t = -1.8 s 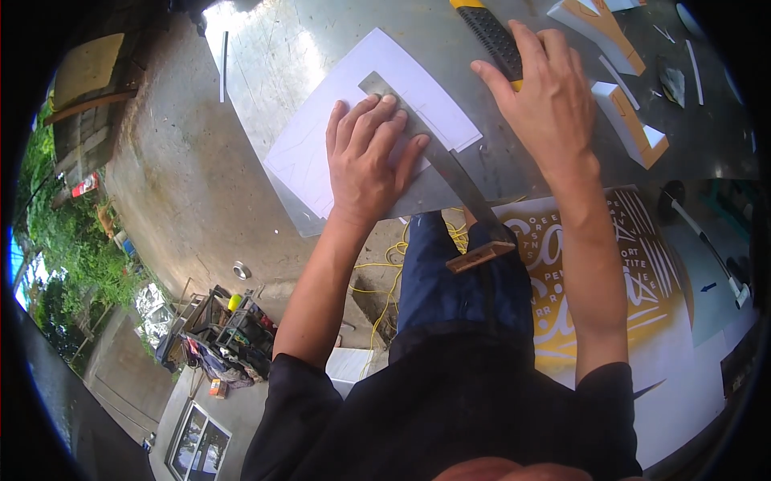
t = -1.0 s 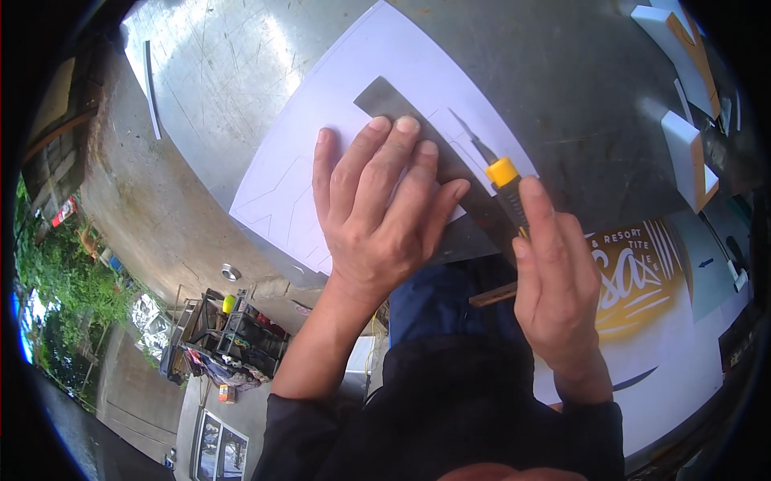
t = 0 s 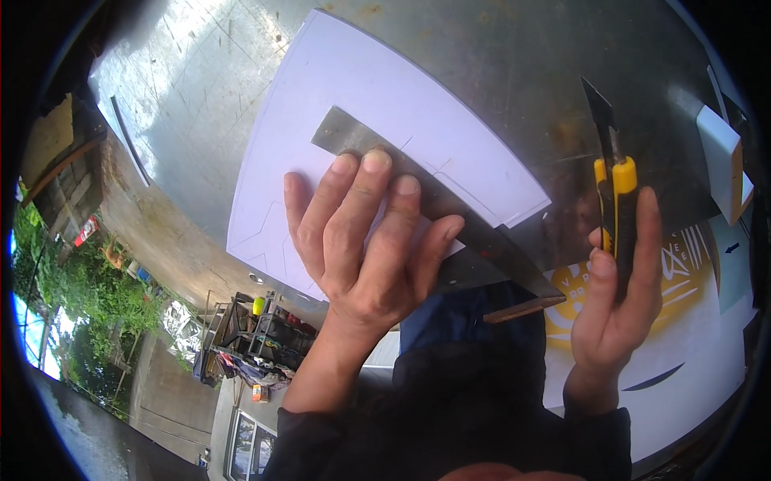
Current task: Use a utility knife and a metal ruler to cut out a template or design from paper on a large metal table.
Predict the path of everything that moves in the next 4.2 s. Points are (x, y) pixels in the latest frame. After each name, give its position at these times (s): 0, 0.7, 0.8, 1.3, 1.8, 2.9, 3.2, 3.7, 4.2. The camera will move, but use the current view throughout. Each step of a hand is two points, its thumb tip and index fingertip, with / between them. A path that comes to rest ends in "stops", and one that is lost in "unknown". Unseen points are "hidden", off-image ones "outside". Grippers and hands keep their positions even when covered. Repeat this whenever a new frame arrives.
yellow and black utility knife: (618, 196) (624, 207) (621, 207) (554, 242) (497, 234) (489, 228) (479, 223) (489, 207) (486, 207)
metal try square ruler: (446, 202) (445, 199) (443, 200) (438, 206) (442, 196) (445, 200) (447, 194) (464, 193) (470, 195)
left hand: (447, 216)/(409, 177) (455, 223)/(412, 181) (455, 224)/(416, 185) (451, 228)/(405, 191) (436, 217)/(413, 194) (429, 220)/(412, 191) (455, 217)/(421, 185) (460, 206)/(426, 177) (452, 202)/(431, 166)
right hand: (604, 256)/(634, 192) (597, 264)/(642, 205) (593, 263)/(636, 202) (546, 281)/(555, 236) (520, 272)/(490, 237) (513, 273)/(483, 231) (535, 283)/(493, 224) (539, 282)/(496, 216) (536, 283)/(499, 210)

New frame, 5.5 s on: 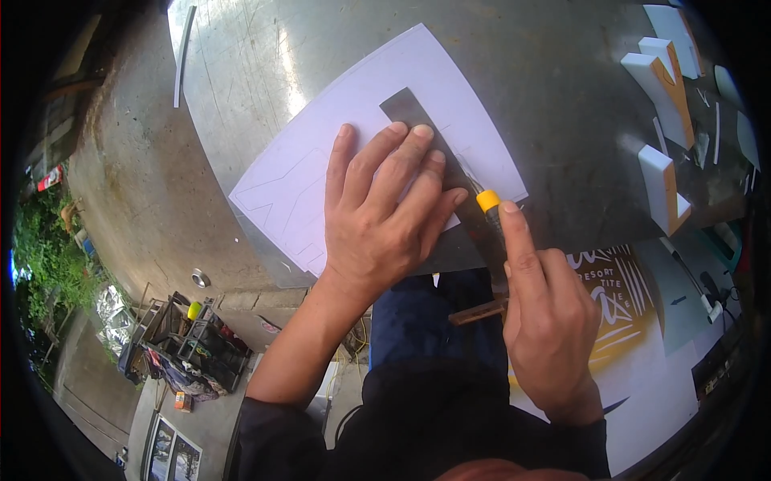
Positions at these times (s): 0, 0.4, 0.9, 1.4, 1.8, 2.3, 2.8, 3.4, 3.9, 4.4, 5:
yellow and black utility knife: (493, 212) (487, 191) (480, 189) (477, 190) (485, 203) (492, 208) (483, 176) (475, 182) (484, 198) (503, 211) (476, 174)
right hand: (517, 278)/(501, 209) (516, 251)/(501, 185) (510, 247)/(495, 183) (514, 256)/(492, 188) (515, 277)/(494, 199) (521, 272)/(502, 205) (519, 250)/(494, 172) (511, 261)/(487, 177) (516, 274)/(496, 193) (519, 281)/(508, 206) (517, 247)/(488, 179)

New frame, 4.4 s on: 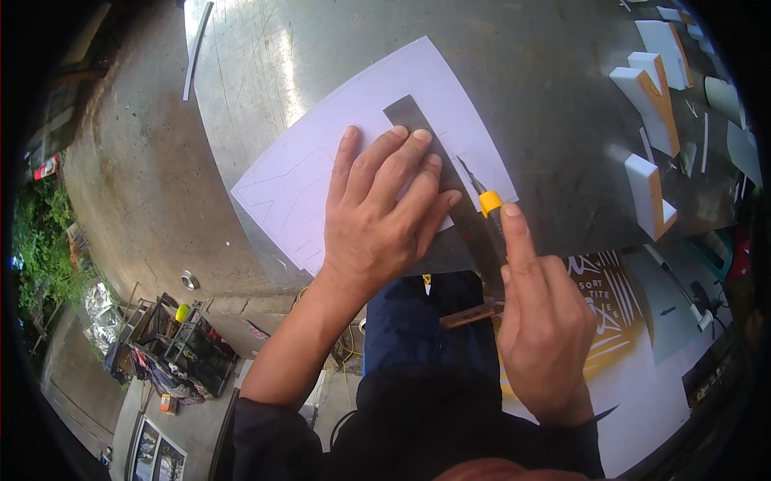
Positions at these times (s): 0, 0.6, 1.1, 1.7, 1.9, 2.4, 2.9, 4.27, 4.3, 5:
yellow and black utility knife: (494, 213) (469, 177) (467, 183) (478, 203) (497, 211) (467, 174) (466, 176) (470, 191) (470, 191) (550, 196)
metal try square ruler: (460, 189) (457, 187) (454, 185) (457, 186) (459, 187) (455, 184) (455, 185) (459, 200) (460, 200) (463, 209)
right hand: (509, 280)/(499, 207) (507, 246)/(481, 181) (498, 261)/(472, 184) (513, 280)/(482, 203) (523, 284)/(497, 209) (505, 249)/(472, 176) (503, 255)/(472, 177) (511, 273)/(486, 188) (514, 272)/(487, 187) (539, 254)/(547, 178)

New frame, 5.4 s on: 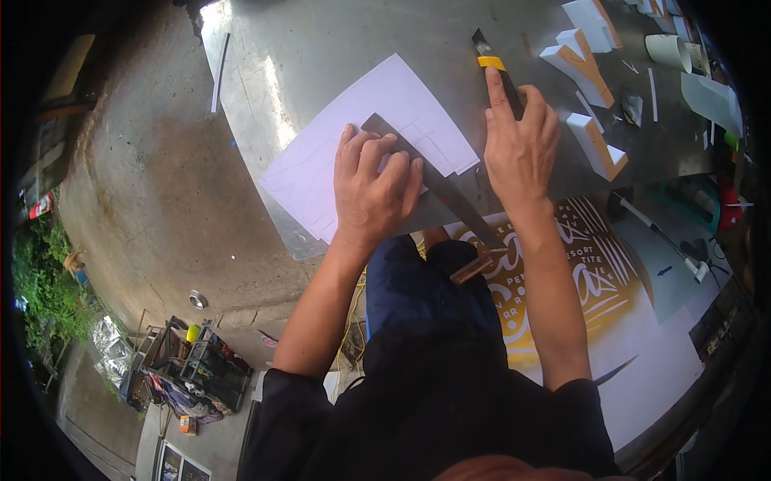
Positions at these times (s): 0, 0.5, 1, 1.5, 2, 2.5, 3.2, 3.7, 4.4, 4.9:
metal try square ruler: (436, 184) (435, 186) (518, 172) (529, 157) (513, 165) (529, 160) (426, 171) (381, 188) (376, 180) (378, 178)
white sheet with letter outlines: (367, 147) (367, 147) (367, 147) (363, 148) (339, 151) (362, 173) (357, 161) (366, 157) stops
left hand: (415, 163)/(406, 157) (408, 164)/(400, 157) (392, 167)/(353, 138) (347, 202)/(264, 158) (294, 207)/(274, 204) (290, 244)/(277, 238) (360, 256)/(362, 257) (374, 179)/(321, 141) (388, 181)/(334, 132) (386, 183)/(339, 134)
right hand: (495, 116)/(492, 70) (484, 245)/(508, 228) (539, 260)/(532, 264) (557, 251)/(551, 257) (544, 253)/(538, 261) (548, 244)/(543, 253) (480, 260)/(470, 269) (435, 261)/(430, 267) (435, 257)/(431, 260) (433, 257)/(428, 270)

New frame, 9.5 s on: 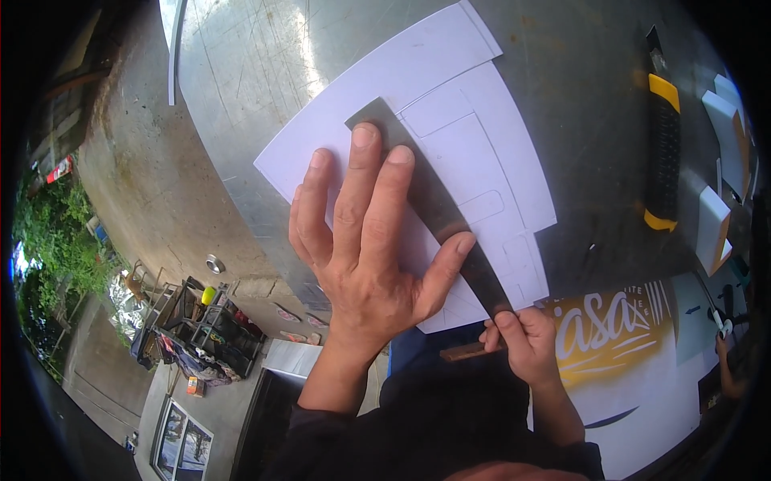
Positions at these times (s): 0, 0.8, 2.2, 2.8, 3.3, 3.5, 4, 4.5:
left hand: (461, 229)/(389, 151) (459, 228)/(393, 149) (443, 216)/(403, 151) (446, 222)/(394, 154) unknown

